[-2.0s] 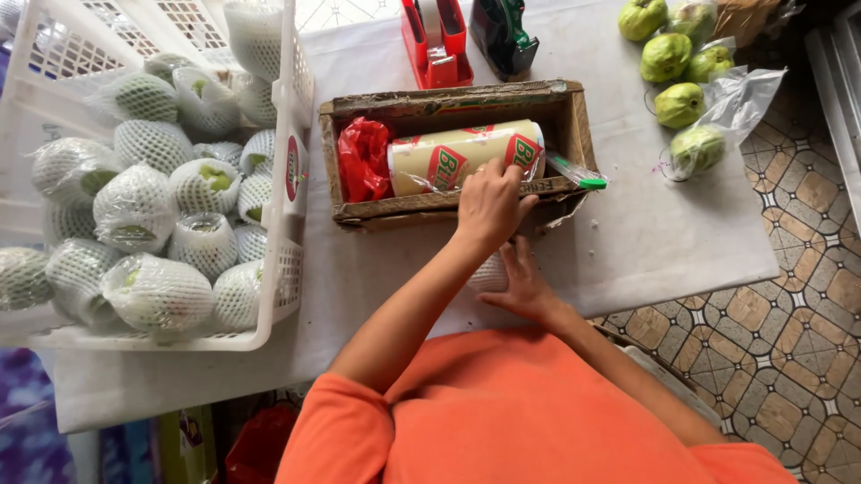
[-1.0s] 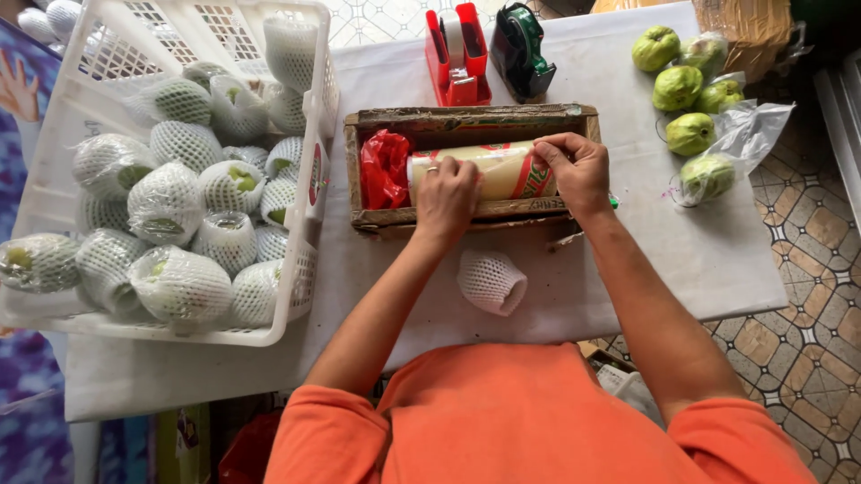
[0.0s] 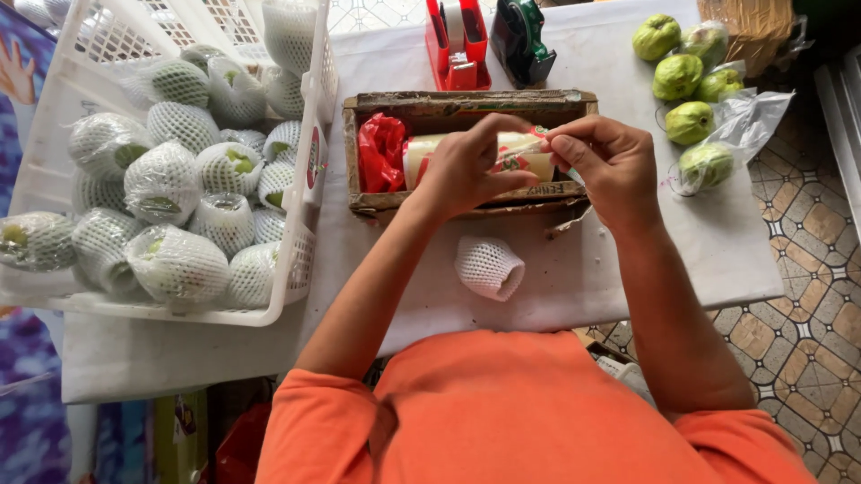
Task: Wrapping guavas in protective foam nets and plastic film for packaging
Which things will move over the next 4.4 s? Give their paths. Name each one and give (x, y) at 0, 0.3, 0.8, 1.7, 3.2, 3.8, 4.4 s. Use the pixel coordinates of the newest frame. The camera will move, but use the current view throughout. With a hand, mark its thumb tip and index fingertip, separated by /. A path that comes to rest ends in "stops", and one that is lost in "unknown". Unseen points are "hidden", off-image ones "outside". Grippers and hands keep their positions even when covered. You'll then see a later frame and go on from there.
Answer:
guava in white foam net: (490, 268) (490, 268) (483, 262) (492, 182) (495, 159) (493, 160) (499, 169)
left hand: (532, 175)/(519, 132) (539, 147)/(543, 144) (530, 144)/(536, 139) (559, 100)/(527, 117) (474, 179)/(444, 167) (505, 152)/(473, 145) (515, 200)/(474, 150)
right hand: (553, 139)/(552, 135) (562, 170)/(566, 145) (481, 289)/(493, 233) (507, 159)/(487, 169) (501, 169)/(499, 152) (544, 192)/(545, 178) (542, 138)/(508, 152)

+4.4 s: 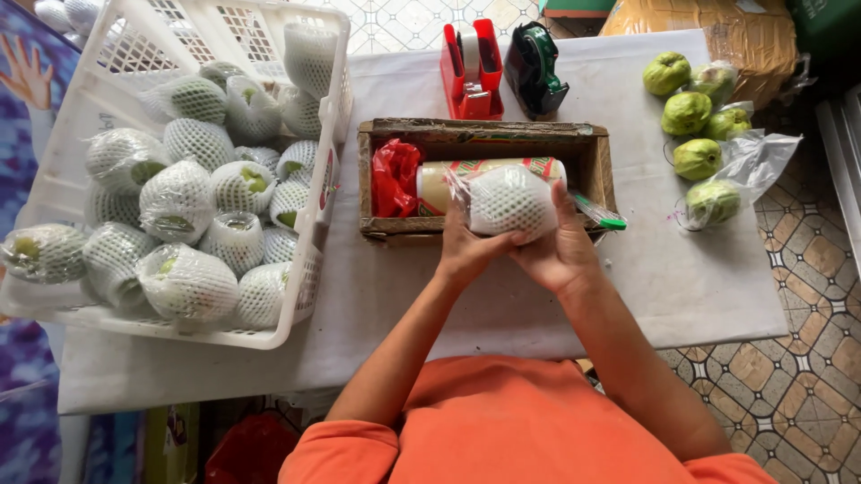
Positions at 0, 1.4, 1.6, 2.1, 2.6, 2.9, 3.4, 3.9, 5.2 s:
guava in white foam net: (511, 204) (502, 242) (502, 245) (502, 261) (508, 268) (507, 270) (501, 269) (487, 281) (502, 245)
green-handled cutter knife: (599, 215) (599, 215) (599, 215) (599, 215) (600, 191) (569, 186) (505, 217) (630, 222) (599, 211)
left hand: (525, 235)/(486, 183) (498, 284)/(463, 224) (505, 267)/(487, 238) (502, 244)/(495, 243) (497, 262)/(497, 256) (494, 263)/(500, 264) (489, 262)/(495, 262) (478, 276)/(480, 275) (521, 281)/(462, 225)
right hand: (555, 177)/(519, 186) (512, 247)/(506, 228) (508, 260)/(512, 233) (563, 239)/(559, 226) (626, 198)/(624, 196) (596, 202)/(589, 168) (532, 224)/(511, 208) (659, 234)/(637, 213) (524, 273)/(496, 230)

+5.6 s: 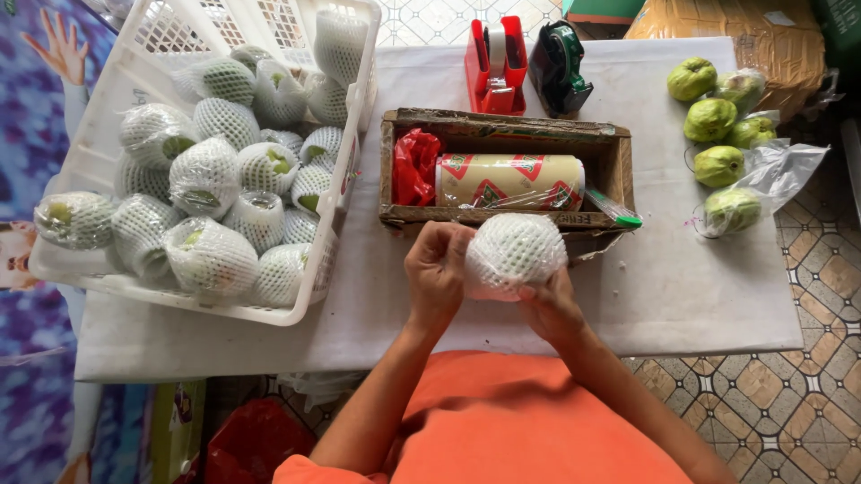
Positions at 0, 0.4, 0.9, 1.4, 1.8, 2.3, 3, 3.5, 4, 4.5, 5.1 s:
guava in white foam net: (515, 255) (513, 259) (501, 266) (489, 279) (473, 268) (280, 145) (295, 159) (305, 168) stops
guava in white foam net: (340, 44) (340, 44) (340, 44) (340, 44) (340, 44) (340, 44) (341, 36) (344, 40) (346, 19) (521, 221) (514, 282)
left hand: (466, 228)/(465, 247) (458, 231)/(452, 229) (471, 251)/(469, 250) (481, 265)/(474, 246) (491, 317)/(436, 230) (321, 165)/(245, 140) (357, 66)/(305, 22) (361, 65)/(319, 34) (329, 15)/(348, 29) (530, 218)/(505, 209) (548, 208)/(542, 199)
right hand: (511, 288)/(521, 237) (487, 309)/(532, 224) (477, 302)/(520, 227) (471, 317)/(500, 234) (501, 277)/(488, 235) (510, 281)/(490, 242) (535, 280)/(520, 246) (540, 275)/(529, 246) (515, 248)/(509, 218) (503, 257)/(554, 198) (506, 279)/(534, 267)

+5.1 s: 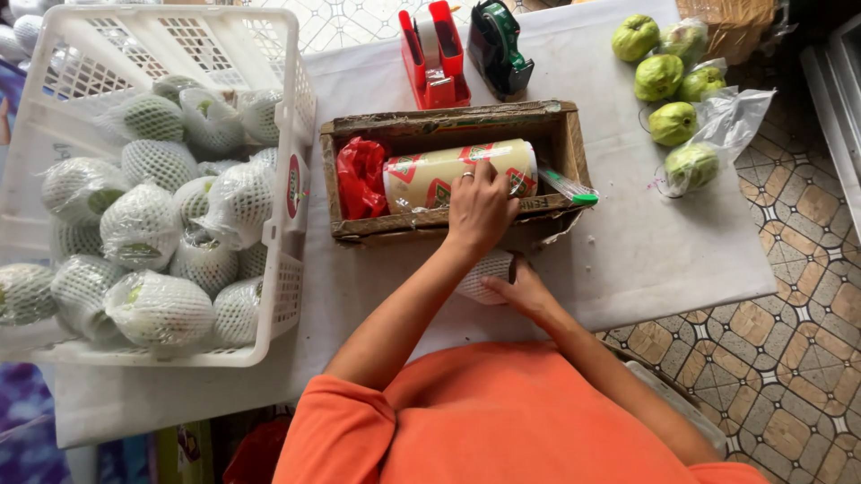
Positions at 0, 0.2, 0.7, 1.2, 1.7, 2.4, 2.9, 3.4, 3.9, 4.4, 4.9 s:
guava in white foam net: (486, 277) (486, 273) (486, 273) (486, 273) (486, 273) (483, 270) (485, 250) (477, 189) (479, 164) (477, 163) (479, 176)
left hand: (507, 196)/(499, 189) (505, 182)/(502, 183) (500, 185)/(487, 162) (412, 185)/(409, 190) (459, 156)/(452, 144) (529, 149)/(531, 147) (526, 137)/(522, 143) (537, 109)/(519, 122) (523, 222)/(520, 225) (489, 277)/(496, 264) (485, 181)/(465, 167)
right hand: (478, 275)/(507, 255) (517, 255)/(529, 228) (503, 167)/(502, 162) (514, 148)/(512, 147) (541, 142)/(546, 137) (494, 306)/(492, 243) (499, 267)/(490, 222) (494, 153)/(476, 172) (556, 126)/(484, 159) (496, 148)/(480, 168) (483, 184)/(490, 147)

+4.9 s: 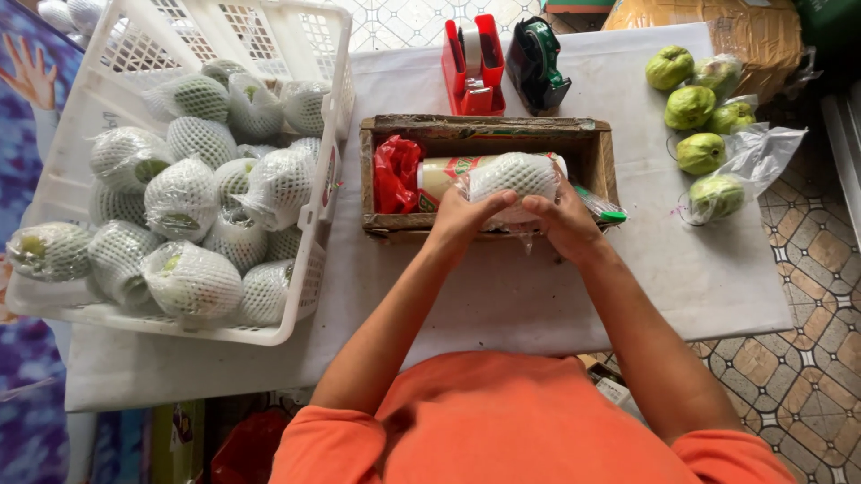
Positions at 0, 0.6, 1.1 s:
left hand: (520, 192)/(498, 178) (526, 196)/(496, 180) (529, 225)/(501, 179)
right hand: (515, 195)/(524, 161) (548, 231)/(520, 234) (554, 164)/(510, 184)

